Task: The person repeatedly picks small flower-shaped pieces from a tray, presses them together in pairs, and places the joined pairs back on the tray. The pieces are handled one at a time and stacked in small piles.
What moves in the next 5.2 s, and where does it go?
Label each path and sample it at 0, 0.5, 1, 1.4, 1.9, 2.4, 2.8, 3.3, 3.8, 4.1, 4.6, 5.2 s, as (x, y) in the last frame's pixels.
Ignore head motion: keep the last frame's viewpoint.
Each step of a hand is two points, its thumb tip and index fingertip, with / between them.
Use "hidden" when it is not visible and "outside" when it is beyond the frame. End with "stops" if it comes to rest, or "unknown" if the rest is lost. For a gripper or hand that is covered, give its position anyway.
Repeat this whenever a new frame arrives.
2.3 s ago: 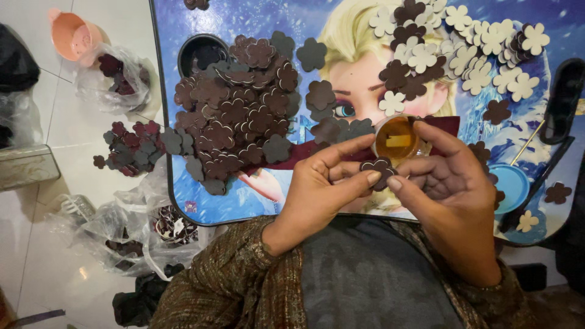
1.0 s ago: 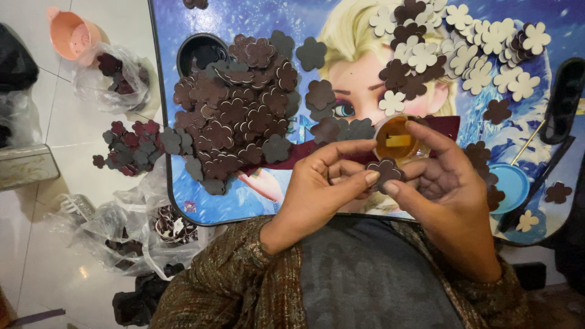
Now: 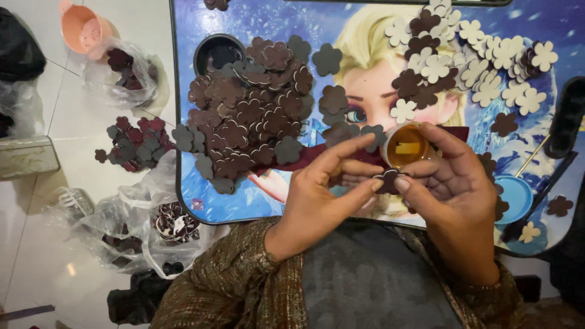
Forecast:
large brown flower cutout: hidden hidden hidden hidden hidden hidden hidden hidden (361, 122) (339, 143) (327, 135) hidden
left hand: (374, 187)/(368, 138) (376, 185)/(361, 124) (376, 199)/(377, 141) (313, 133)/(311, 108) (324, 102)/(330, 67) (341, 125)/(337, 102) (341, 127)/(336, 114) (366, 159)/(369, 129) (343, 125)/(345, 93) (324, 143)/(330, 127) (312, 151)/(318, 136) (342, 150)/(346, 135)
right hand: (402, 181)/(427, 129) (401, 179)/(425, 127) (408, 187)/(423, 132) (437, 179)/(460, 128) (451, 170)/(479, 126) (469, 160)/(512, 115) (435, 168)/(472, 120) (408, 169)/(447, 123) (459, 150)/(518, 103) (516, 118)/outside (478, 129)/(542, 73) (470, 130)/(526, 78)

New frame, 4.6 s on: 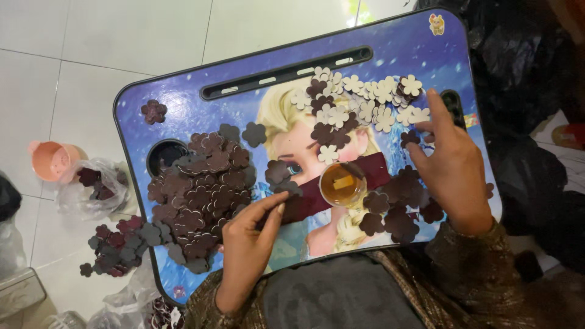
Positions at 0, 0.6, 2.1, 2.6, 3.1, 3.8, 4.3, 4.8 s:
small brown flower with white back: (410, 139) (411, 140) (309, 192) (318, 197) (344, 213) (345, 216) (346, 225) (373, 216)
left hand: (279, 208)/(280, 194) (301, 201)/(298, 187) (305, 195)/(305, 174) (313, 196)/(313, 173) (335, 215)/(334, 181) (334, 217)/(332, 182) (338, 221)/(340, 189) (298, 210)/(294, 202)
right hand: (409, 145)/(430, 91) (403, 148)/(420, 99) (347, 211)/(358, 178) (352, 224)/(366, 202) (382, 224)/(366, 218) (372, 226)/(357, 215) (369, 220)/(374, 205) (397, 210)/(406, 193)

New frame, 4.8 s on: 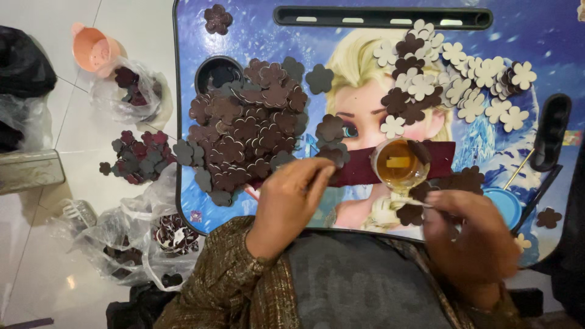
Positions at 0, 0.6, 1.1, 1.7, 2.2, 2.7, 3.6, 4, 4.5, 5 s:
small brown flower with white back: (416, 203) (443, 190) (428, 194) (389, 203) (357, 211) (348, 205) (394, 219) (385, 210) (385, 204) (382, 201)
large brown flower cutout: hidden hidden hidden hidden (335, 158) (338, 157) (369, 196) (382, 203) stops
left hand: (330, 172)/(328, 162) (324, 158)/(325, 136) (334, 127)/(331, 117) (336, 167)/(332, 159) (337, 185)/(336, 172) (336, 175)/(334, 166) (355, 199)/(357, 159) (363, 204)/(372, 166) (361, 206)/(370, 165) (359, 207)/(371, 164)
right hand: (431, 205)/(453, 190) (461, 200)/(489, 184) (445, 202)/(479, 183) (374, 221)/(374, 198) (366, 210)/(368, 177) (358, 202)/(363, 166) (413, 220)/(441, 170) (406, 212)/(428, 167) (406, 206)/(430, 163) (404, 205)/(432, 162)

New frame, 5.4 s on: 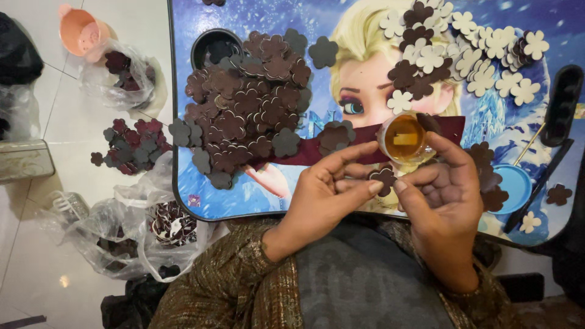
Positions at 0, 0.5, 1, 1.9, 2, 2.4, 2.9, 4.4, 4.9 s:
small brown flower with white back: (383, 180) (380, 183) (378, 184) (381, 187) (380, 187) (378, 186) (373, 187) hidden hidden
large brown flower cutout: (383, 178) (380, 181) (378, 182) (381, 186) (380, 186) (378, 184) (373, 186) hidden hidden
small brown flower with white back: (525, 90) (525, 90) (525, 90) (525, 90) (525, 90) (525, 90) (525, 90) (525, 90) (455, 124)
left hand: (373, 187)/(374, 146) (370, 185)/(371, 147) (371, 184)/(372, 150) (370, 193)/(372, 156) (369, 193)/(371, 156) (371, 194)/(371, 153) (366, 190)/(367, 158) (256, 117)/(243, 93) (335, 162)/(335, 140)
right hand: (402, 184)/(432, 138) (398, 189)/(428, 137) (393, 188)/(424, 137) (398, 187)/(423, 135) (397, 187)/(423, 134) (396, 189)/(424, 134) (371, 203)/(408, 139) (502, 110)/outside (495, 106)/(584, 65)

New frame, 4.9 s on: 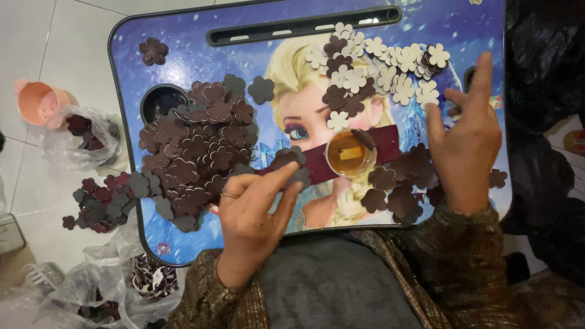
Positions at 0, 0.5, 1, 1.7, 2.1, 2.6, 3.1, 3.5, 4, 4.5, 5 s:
small brown flower with white back: (395, 133) (357, 164) (326, 190) (319, 185) (329, 184) (343, 191) (346, 193) (343, 194) (348, 216) (364, 214) (378, 198)
large brown flower cutout: hidden hidden hidden hidden hidden hidden hidden hidden (300, 160) (302, 158) (342, 202)
left hand: (298, 186)/(290, 166) (337, 208)/(331, 175) (315, 187)/(317, 177) (313, 186)/(316, 167) (319, 189)/(317, 158) (331, 201)/(330, 159) (331, 197)/(332, 160) (328, 199)/(327, 162) (337, 217)/(344, 191) (307, 185)/(300, 165) (307, 210)/(325, 213)
right hand: (434, 109)/(489, 64) (406, 161)/(463, 106) (352, 185)/(365, 152) (355, 196)/(375, 170) (364, 231)/(364, 209) (360, 203)/(346, 192) (360, 203)/(345, 191) (396, 199)/(387, 186) (362, 218)/(369, 198) (373, 214)/(377, 192) (380, 220)/(387, 187)

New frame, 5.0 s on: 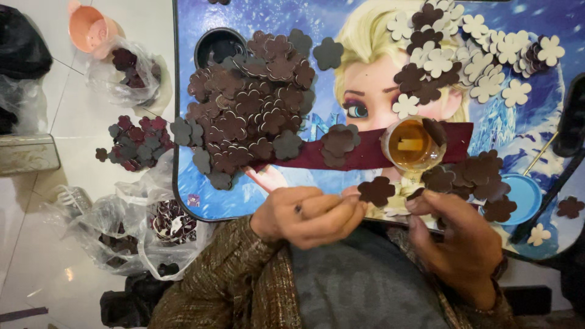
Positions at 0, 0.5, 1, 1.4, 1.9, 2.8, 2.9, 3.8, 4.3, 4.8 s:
small brown flower with white back: (413, 196) (409, 205) (421, 198) (419, 199) (395, 200) (386, 190) (384, 190) (380, 190) (380, 191) (381, 195)
left hand: (338, 191)/(358, 199) (356, 201)/(353, 184) (364, 193)/(363, 155) (362, 191)/(368, 158) (365, 199)/(377, 163) (365, 195)/(376, 156) (364, 196)/(376, 156) (370, 199)/(372, 155) stops
right hand: (410, 218)/(430, 187) (419, 214)/(448, 181) (438, 204)/(469, 168) (436, 203)/(466, 166) (413, 205)/(437, 164) (407, 192)/(434, 151) (405, 191)/(432, 150) (397, 190)/(427, 147) (408, 195)/(434, 152) (396, 200)/(423, 149)

